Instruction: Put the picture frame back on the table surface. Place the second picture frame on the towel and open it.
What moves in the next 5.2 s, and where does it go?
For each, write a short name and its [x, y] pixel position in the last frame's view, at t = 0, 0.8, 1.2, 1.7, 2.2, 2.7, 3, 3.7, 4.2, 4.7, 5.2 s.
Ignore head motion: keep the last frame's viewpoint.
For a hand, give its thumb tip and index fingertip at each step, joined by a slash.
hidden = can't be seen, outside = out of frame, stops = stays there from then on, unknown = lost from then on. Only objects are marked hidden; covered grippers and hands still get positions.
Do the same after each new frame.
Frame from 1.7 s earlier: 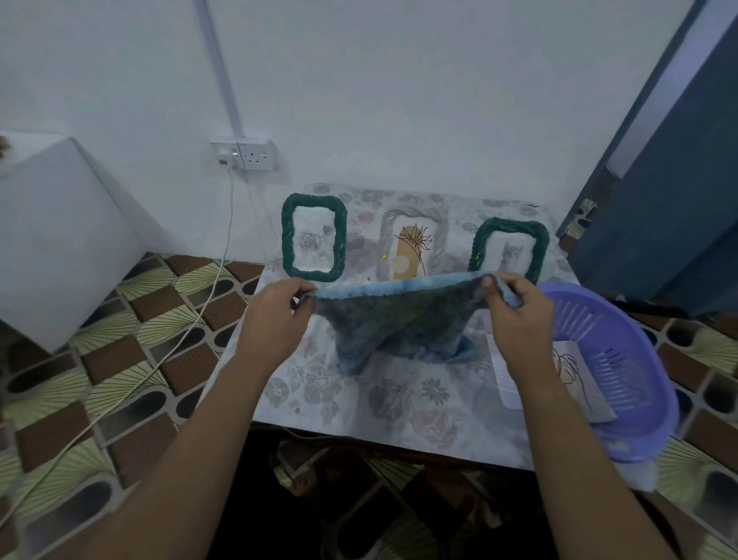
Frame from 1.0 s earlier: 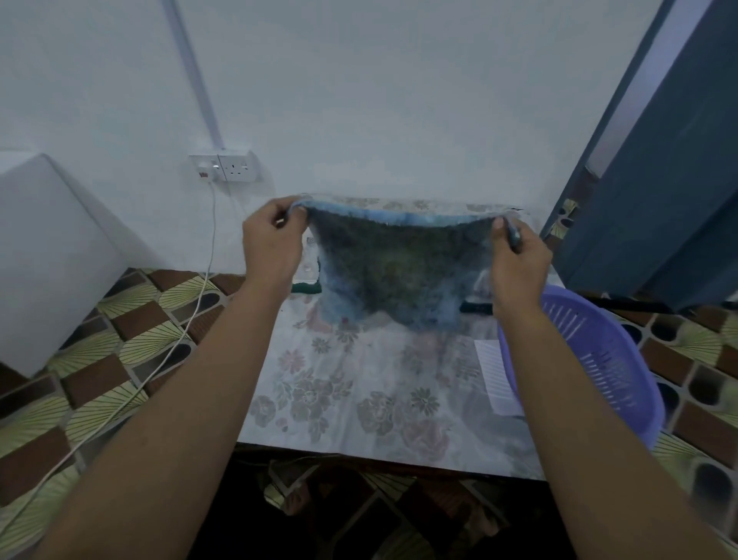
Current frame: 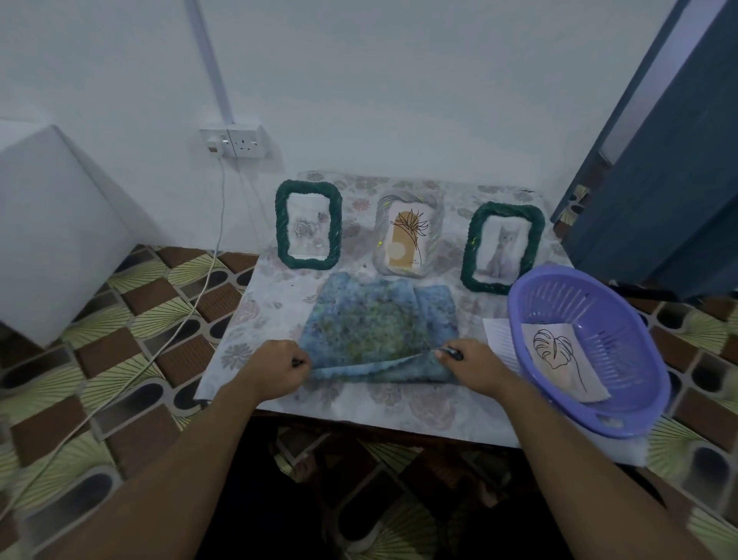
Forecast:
blue mottled towel: [378, 329] [378, 348] [383, 350] [385, 349] [383, 359] stops
grey picture frame: [407, 236] [407, 236] [407, 236] [407, 236] [407, 236] [407, 229] [407, 229] [380, 261] [376, 246] [398, 273] [394, 286]
brown frame backing board: hidden hidden hidden hidden hidden hidden hidden hidden [346, 266] [390, 274] [389, 287]
orange flower print paper: [407, 237] [407, 237] [407, 237] [407, 237] [407, 237] [407, 233] [407, 232] [380, 261] hidden hidden hidden
left hand: [304, 362]/[297, 380] [332, 374]/[305, 387] [342, 331]/[342, 330] [355, 308]/[348, 288] [354, 289]/[346, 283] [377, 271]/[380, 262] [375, 269]/[376, 253] [353, 293]/[351, 281] [368, 295]/[364, 286] [388, 308]/[391, 290] [399, 316]/[404, 313]
right hand: [436, 351]/[455, 368] [422, 367]/[437, 399] [432, 327]/[428, 331] [428, 316]/[440, 296] [430, 308]/[448, 284] [415, 261]/[429, 250] [424, 265]/[422, 254] [413, 291]/[413, 278] [364, 277]/[371, 278] [392, 289]/[388, 298] [414, 301]/[414, 315]

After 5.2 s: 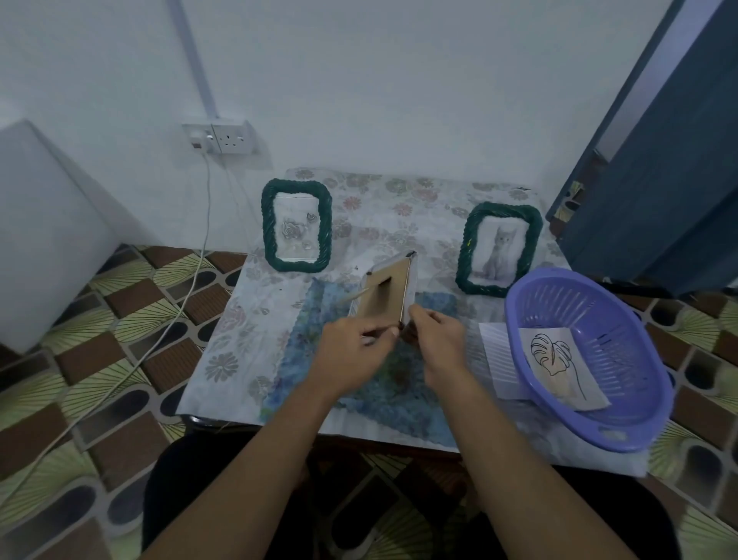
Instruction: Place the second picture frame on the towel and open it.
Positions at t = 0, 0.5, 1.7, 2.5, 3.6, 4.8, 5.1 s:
grey picture frame: [386, 294] [382, 302] [383, 292] [375, 336] stops
brown frame backing board: [382, 294] [381, 302] [382, 292] [374, 338] stops
left hand: [392, 326]/[398, 322] [325, 312]/[334, 322] [356, 293]/[350, 308] [361, 360]/[341, 353] [355, 360]/[331, 346] [354, 294]/[346, 298] [355, 289]/[347, 298]
right hand: [408, 309]/[408, 324] [414, 313]/[407, 322] [397, 305]/[414, 316] [381, 361]/[414, 357] [377, 362]/[385, 324] stops

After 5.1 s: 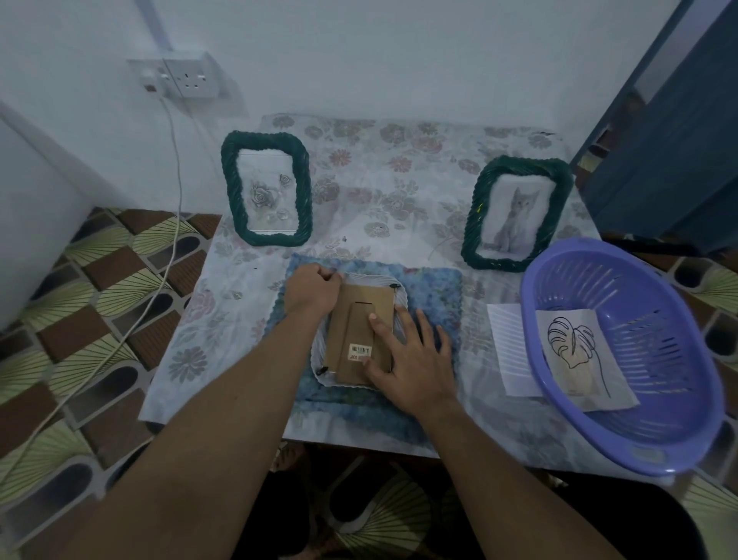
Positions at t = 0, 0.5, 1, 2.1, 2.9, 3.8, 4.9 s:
left hand: [341, 267]/[333, 277] [349, 335]/[315, 292] [349, 344]/[314, 295] [349, 344]/[316, 296] [349, 343]/[315, 296] [349, 342]/[311, 294] [325, 387]/[327, 378]
right hand: [366, 357]/[375, 311] [369, 357]/[376, 311] [360, 356]/[373, 312] [403, 283]/[399, 289] [400, 291]/[392, 288] [373, 355]/[374, 318] [372, 353]/[374, 318]

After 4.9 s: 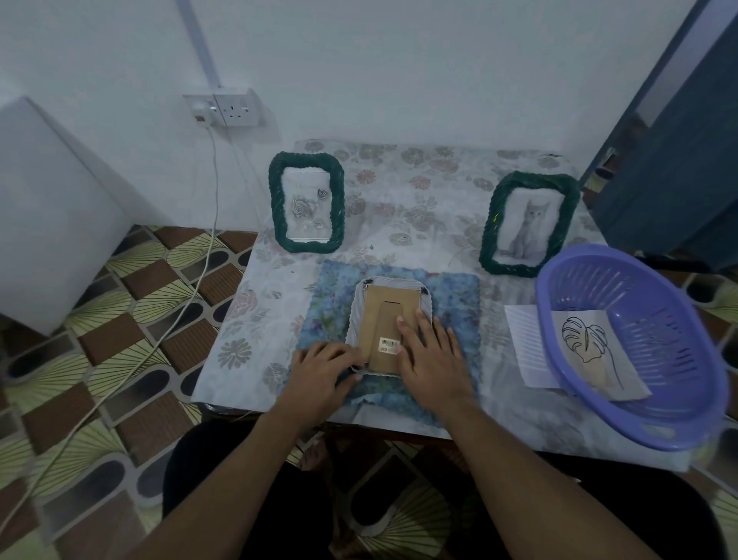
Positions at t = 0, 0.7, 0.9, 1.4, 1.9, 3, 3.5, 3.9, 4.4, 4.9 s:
brown frame backing board: [389, 329] [389, 329] [389, 329] [389, 329] [389, 329] [391, 327] [386, 319] [383, 314] [315, 307] [280, 320]
left hand: [360, 373]/[360, 367] [379, 358]/[372, 322] [378, 358]/[371, 322] [379, 357]/[371, 320] [378, 358]/[371, 321] [375, 354]/[360, 324] [372, 351]/[360, 325] [363, 342]/[361, 323] [306, 322]/[295, 318] [279, 340]/[259, 349]
right hand: [401, 345]/[402, 315] [410, 347]/[418, 312] [414, 360]/[434, 322] [420, 360]/[434, 322] [420, 360]/[426, 321] [417, 344]/[410, 335] [408, 325]/[407, 321] [400, 316]/[404, 314] [340, 323]/[339, 311] [283, 350]/[288, 332]

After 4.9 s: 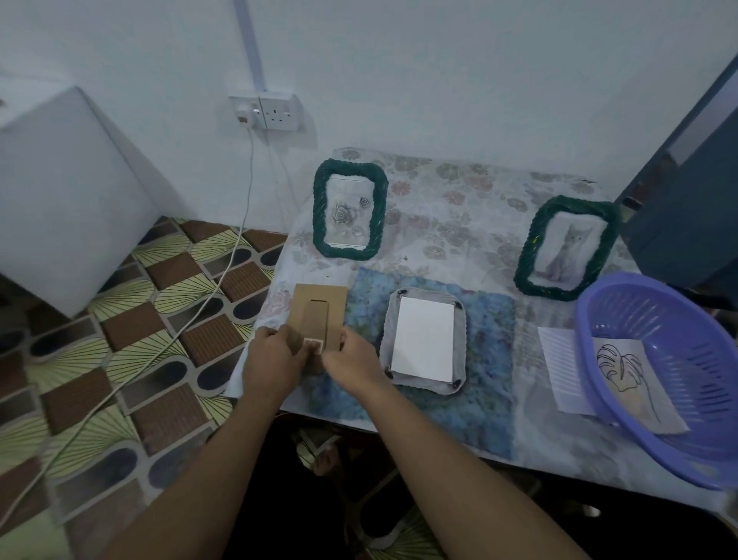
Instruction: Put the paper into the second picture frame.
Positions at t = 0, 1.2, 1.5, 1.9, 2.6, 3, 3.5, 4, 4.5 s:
orange flower print paper: [423, 338] [428, 337] [435, 338] [447, 338] [547, 339] [569, 364] [559, 349] [568, 364] [568, 364]
leaf drawing paper: [633, 383] [633, 383] [633, 383] [633, 383] [633, 383] [633, 383] [633, 383] [617, 366] [604, 361]
left hand: [314, 343]/[294, 350] [421, 358]/[392, 340] [419, 371]/[412, 344] [420, 348]/[426, 334] [519, 350]/[519, 339] [556, 381]/[550, 373] [570, 382]/[557, 380] [603, 348]/[590, 366] [602, 372]/[588, 373]
right hand: [322, 354]/[324, 336] [448, 366]/[455, 343] [446, 367]/[454, 344] [446, 369]/[454, 343] [586, 366]/[601, 346] [608, 360]/[640, 381] [590, 357]/[588, 350] [619, 361]/[611, 361] [601, 380]/[616, 376]

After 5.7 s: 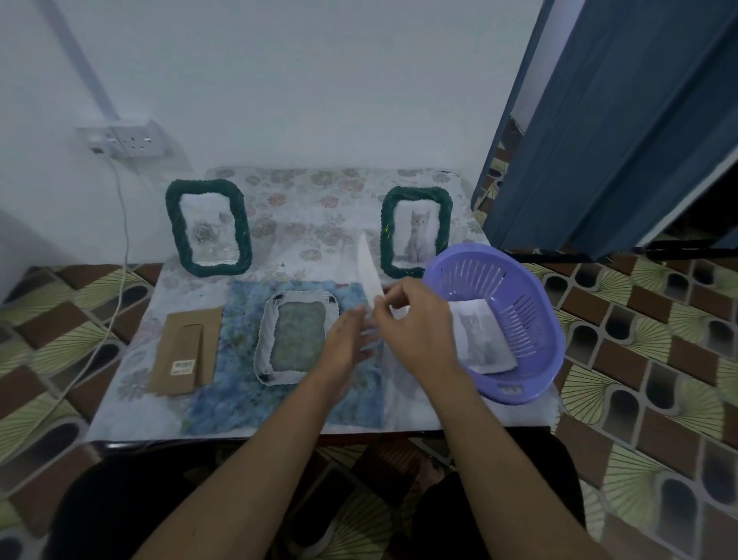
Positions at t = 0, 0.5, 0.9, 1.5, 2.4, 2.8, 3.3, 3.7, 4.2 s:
brown frame backing board: [186, 350] [186, 350] [186, 350] [186, 350] [190, 340] [184, 348] [194, 322] [268, 321] [300, 330]
leaf drawing paper: [369, 271] [285, 326] [276, 329] [276, 327] [229, 338] [229, 338] [229, 338] [229, 338] hidden
left hand: [361, 307]/[376, 315] [281, 347]/[284, 347] [276, 344]/[267, 343] [279, 344]/[271, 339] [194, 346]/[182, 349] [173, 369]/[158, 367] [146, 345]/[144, 327] [232, 335]/[231, 332] [277, 333]/[266, 338]
right hand: [381, 299]/[388, 307] [314, 328]/[322, 339] [309, 334]/[323, 337] [316, 337]/[331, 328] [207, 367]/[217, 345] [182, 383]/[173, 370] [212, 347]/[232, 330] [297, 322]/[295, 319] [321, 336]/[327, 331]

